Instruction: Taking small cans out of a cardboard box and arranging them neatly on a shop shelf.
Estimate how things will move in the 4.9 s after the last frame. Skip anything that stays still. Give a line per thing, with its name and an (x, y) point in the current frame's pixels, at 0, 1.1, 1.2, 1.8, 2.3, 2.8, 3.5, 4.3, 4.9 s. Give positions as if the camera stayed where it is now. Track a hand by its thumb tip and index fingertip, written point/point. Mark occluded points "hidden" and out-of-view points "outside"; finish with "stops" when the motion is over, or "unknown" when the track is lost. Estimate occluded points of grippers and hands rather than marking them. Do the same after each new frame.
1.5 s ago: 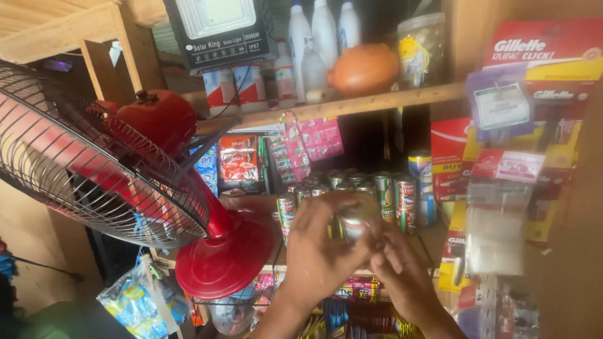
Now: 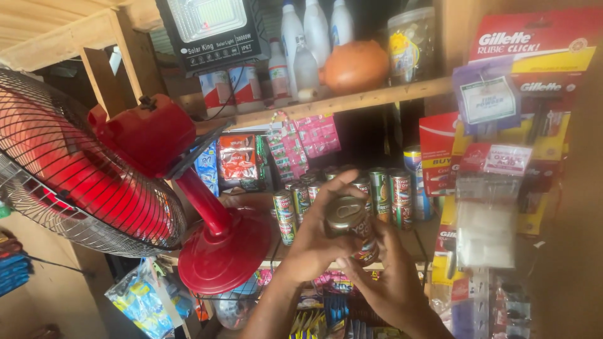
small red-label sardine can: (351, 226) (362, 221) (372, 215) (386, 220) (380, 217) (378, 225) stops
left hand: (360, 250)/(355, 175) (358, 216)/(348, 199) (368, 217)/(357, 200) (376, 233)/(369, 224) (373, 234)/(368, 221) (355, 304)/(354, 295) outside outside outside
right hand: (343, 262)/(362, 218) (350, 240)/(364, 215) (361, 232)/(375, 213) (378, 235)/(384, 220) (378, 235)/(384, 224) (366, 299)/(364, 288) outside outside outside

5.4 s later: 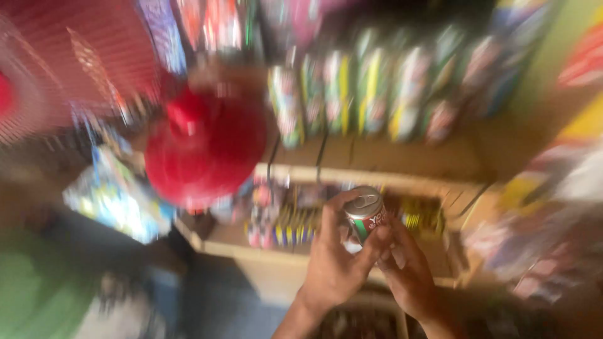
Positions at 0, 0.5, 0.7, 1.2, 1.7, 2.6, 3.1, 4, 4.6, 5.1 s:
small red-label sardine can: (366, 216) hidden hidden outside hidden hidden outside (476, 74) (473, 73) (479, 55)
left hand: (382, 233)/(357, 194) (596, 241)/outside outside (463, 130)/(522, 123) outside outside (572, 84)/outside (460, 140)/(434, 103) (457, 142)/(440, 101) (448, 154)/(441, 115)
right hand: (383, 248)/(374, 213) (511, 198)/(447, 180) (533, 207)/(483, 177) outside (519, 237)/outside (504, 185)/outside (489, 107)/(564, 20) (449, 98)/(484, 70) (451, 106)/(476, 80) (450, 164)/(473, 137)

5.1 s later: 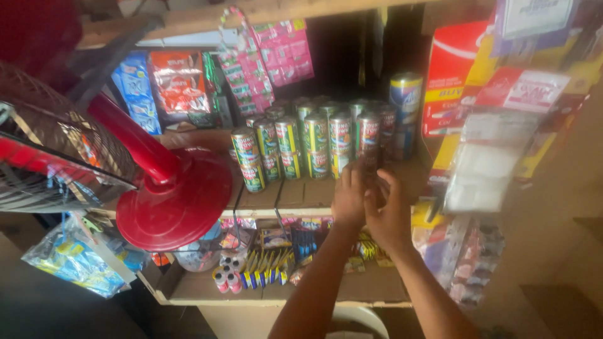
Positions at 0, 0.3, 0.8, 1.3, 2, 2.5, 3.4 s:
small pull-tab sardine can: hidden hidden hidden hidden (304, 332) (310, 233) (342, 122)
left hand: (371, 188)/(361, 159) (348, 287)/(341, 269) outside outside (312, 334)/(302, 319) (317, 254)/(314, 217) (308, 161)/(309, 74)
right hand: (368, 194)/(381, 173) (351, 277)/(352, 264) outside outside outside unknown

